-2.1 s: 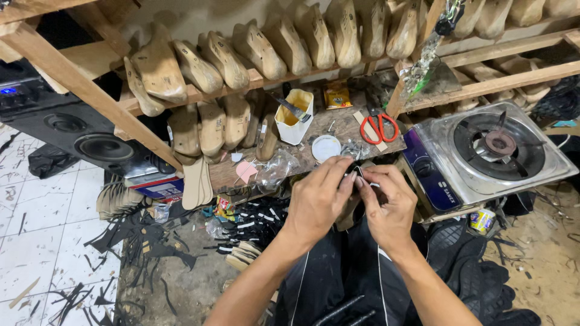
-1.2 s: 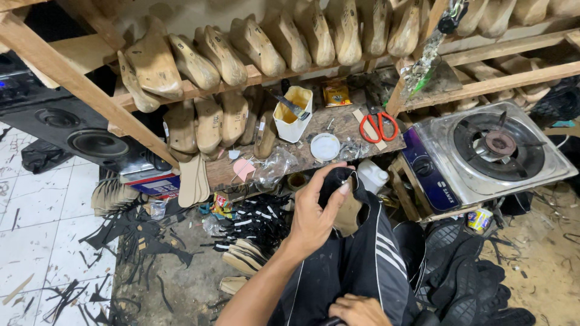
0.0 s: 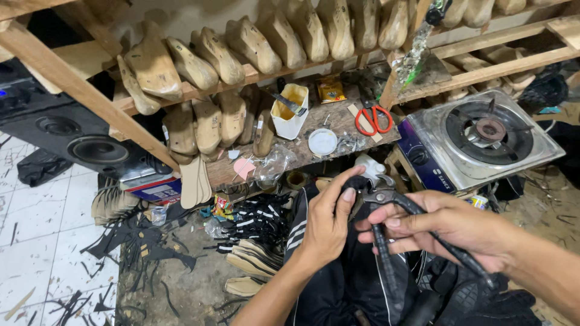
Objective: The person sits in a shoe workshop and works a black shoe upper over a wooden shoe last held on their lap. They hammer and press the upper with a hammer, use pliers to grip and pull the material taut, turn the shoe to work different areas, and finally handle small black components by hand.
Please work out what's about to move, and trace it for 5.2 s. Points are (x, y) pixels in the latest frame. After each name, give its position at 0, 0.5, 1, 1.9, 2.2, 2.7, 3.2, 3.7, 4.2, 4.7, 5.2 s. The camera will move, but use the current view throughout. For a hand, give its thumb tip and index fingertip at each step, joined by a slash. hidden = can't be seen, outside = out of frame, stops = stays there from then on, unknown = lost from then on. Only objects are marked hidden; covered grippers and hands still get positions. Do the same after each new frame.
black shoe upper on wooden last: (355, 197) (348, 190) (348, 184) (349, 192) (351, 197) (350, 200) (345, 192) (344, 193) (337, 189) (343, 195) (342, 196)
black-handled metal pliers: (403, 228) (374, 187) (395, 220) (380, 172) (380, 214) (367, 194) (361, 184) (363, 208) (361, 181) (372, 213) (362, 198)
left hand: (351, 190)/(358, 171) (340, 175)/(349, 158) (335, 165)/(344, 150) (336, 178)/(343, 161) (344, 189)/(351, 168) (338, 190)/(349, 168) (333, 179)/(342, 160) (331, 177)/(331, 140) (332, 188)/(329, 153) (336, 193)/(329, 151) (331, 195)/(319, 150)
right hand: (387, 219)/(368, 219) (361, 207)/(372, 195) (380, 214)/(368, 219) (359, 186)/(373, 181) (385, 241)/(376, 232) (382, 224)/(383, 201) (373, 206)/(377, 188) (370, 230)/(375, 218) (342, 189)/(353, 173) (378, 238)/(371, 226) (367, 225)/(374, 206)

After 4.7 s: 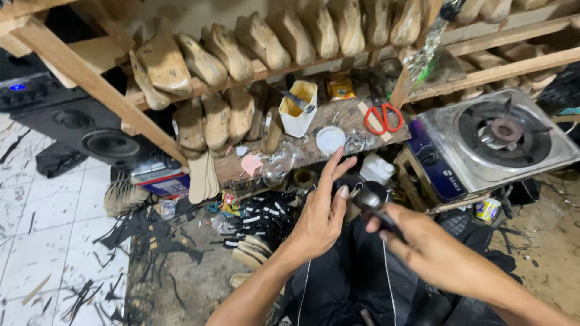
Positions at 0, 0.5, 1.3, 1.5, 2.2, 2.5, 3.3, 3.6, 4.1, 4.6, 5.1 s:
black shoe upper on wooden last: (350, 194) (348, 194) (343, 193) (340, 192) (340, 195) (342, 199) (342, 202) (344, 203) (343, 205) (341, 204) (339, 204)
black-handled metal pliers: (379, 212) (368, 197) (356, 202) (350, 203) (361, 183) (376, 194) (350, 221) (356, 217) (358, 220) (356, 225) (353, 228)
left hand: (343, 191)/(337, 149) (337, 193)/(326, 147) (334, 187)/(333, 143) (332, 186)/(332, 143) (333, 197)/(334, 151) (329, 196)/(331, 151) (334, 199)/(334, 159) (334, 204)/(335, 162) (333, 207)/(332, 162) stops
right hand: (385, 238)/(377, 226) (374, 224)/(381, 205) (359, 220)/(365, 207) (360, 220)/(360, 207) (341, 197)/(350, 180) (367, 216)/(368, 207) (358, 234)/(362, 218) (359, 238)/(362, 227) (357, 241)/(359, 229) (350, 241)/(353, 235) (342, 242)/(348, 248)

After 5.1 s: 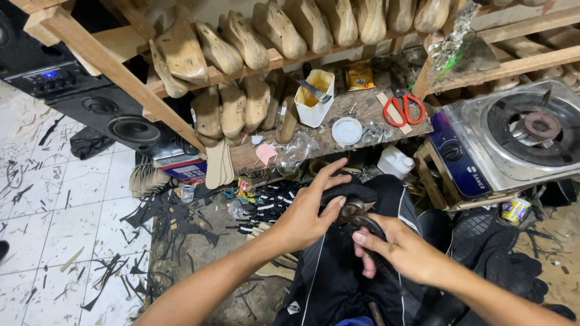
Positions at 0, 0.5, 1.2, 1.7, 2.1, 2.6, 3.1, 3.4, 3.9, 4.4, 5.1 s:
black shoe upper on wooden last: (350, 197) (346, 197) (337, 192) (365, 236) (367, 242) (367, 248) (367, 248) (366, 247) (367, 248) (367, 248) (362, 227)
black-handled metal pliers: (363, 223) (353, 224) (351, 314) stops
hammer with curved metal head: (376, 315) (376, 315) hidden hidden (525, 242) (485, 242) (418, 217) (437, 238) (420, 219) (460, 244) (389, 313)
left hand: (342, 201)/(343, 157) (344, 201)/(341, 174) (332, 194)/(341, 173) (384, 191)/(385, 189) (357, 166)/(389, 198) (358, 171)/(388, 201) (361, 172)/(390, 197) (361, 168)/(388, 199) (359, 169)/(388, 198) (359, 170)/(387, 198) (359, 202)/(358, 178)
right hand: (352, 235)/(358, 242) (345, 232)/(354, 235) (380, 315)/(374, 295) outside (482, 258)/(486, 243) (432, 238)/(426, 239) (401, 235)/(407, 219) (413, 247)/(414, 232) (407, 238)/(410, 226) (414, 234)/(415, 220) (428, 281)/(435, 257)

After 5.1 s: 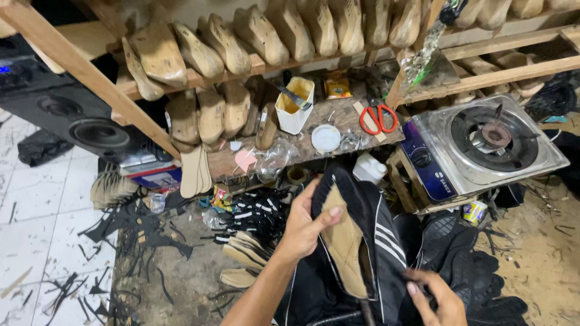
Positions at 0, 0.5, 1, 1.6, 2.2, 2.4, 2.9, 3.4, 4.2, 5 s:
black shoe upper on wooden last: (344, 232) (374, 196) (359, 201) (355, 206) (356, 216) (355, 220) (353, 220) (339, 213) (357, 173) (356, 172)
black-handled metal pliers: (333, 320) (333, 320) (333, 320) (333, 320) (333, 320) (333, 320) (333, 320) (333, 320) (333, 320) (320, 310)
left hand: (342, 207)/(339, 184) (355, 211)/(350, 170) (348, 219)/(342, 182) (340, 222)/(334, 196) (342, 232)/(332, 206) (342, 234)/(333, 211) (337, 234)/(330, 208) (325, 217)/(329, 195) (362, 209)/(357, 141) (369, 185)/(361, 136)
right hand: (404, 282)/(409, 258) (379, 266)/(404, 225) (342, 271)/(382, 236) (387, 261)/(425, 205) (378, 193)/(389, 104) (374, 196)/(393, 99) (373, 201)/(399, 101) (384, 253)/(396, 200) (352, 199)/(360, 135) (329, 316)/(335, 306)

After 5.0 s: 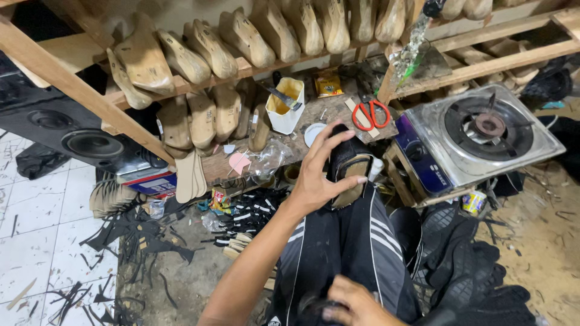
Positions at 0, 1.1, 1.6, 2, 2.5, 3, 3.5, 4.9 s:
black shoe upper on wooden last: (348, 170) (367, 179) (346, 160) (341, 171) (346, 180) (344, 188) (344, 171) (335, 167)
black-handled metal pliers: (319, 310) (407, 209) (355, 187) (332, 310) (328, 315) stops
left hand: (362, 183)/(350, 134) (375, 202)/(380, 162) (349, 178)/(353, 142) (349, 176)/(343, 136) (355, 203)/(337, 144) (357, 212)/(343, 157) (357, 187)/(351, 147) (346, 171)/(333, 124)
right hand: (330, 315)/(336, 304) (403, 235)/(409, 230) (351, 200)/(357, 183) (335, 314)/(329, 301) (368, 194)/(365, 167) (374, 200)/(367, 179) (372, 171)/(364, 150) (338, 287)/(339, 265)

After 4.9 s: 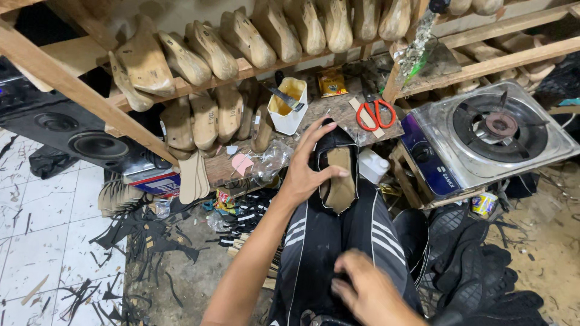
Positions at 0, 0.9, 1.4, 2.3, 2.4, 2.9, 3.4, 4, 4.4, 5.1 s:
black shoe upper on wooden last: (337, 169) (354, 171) (339, 171) (347, 199) (348, 198) (346, 197) (343, 199) (343, 198) (345, 196) (349, 193)
black-handled metal pliers: (324, 320) (373, 201) (359, 195) (371, 247) (376, 247) (375, 218) (359, 233) (338, 231) (336, 229) (350, 217)
left hand: (348, 173)/(335, 125) (353, 186)/(356, 148) (343, 176)/(335, 140) (341, 202)/(342, 189) (343, 210)/(343, 190) (327, 220)/(328, 191) (319, 224)/(322, 204) (320, 221)/(323, 201) (327, 207)/(324, 190) (331, 206)/(336, 182)
right hand: (341, 291)/(342, 268) (364, 220)/(357, 207) (358, 214)/(364, 204) (370, 236)/(355, 231) (376, 233)/(360, 229) (363, 224)/(371, 228) (352, 244)/(352, 239) (333, 238)/(341, 232) (332, 237)/(339, 228) (365, 240)/(363, 228)

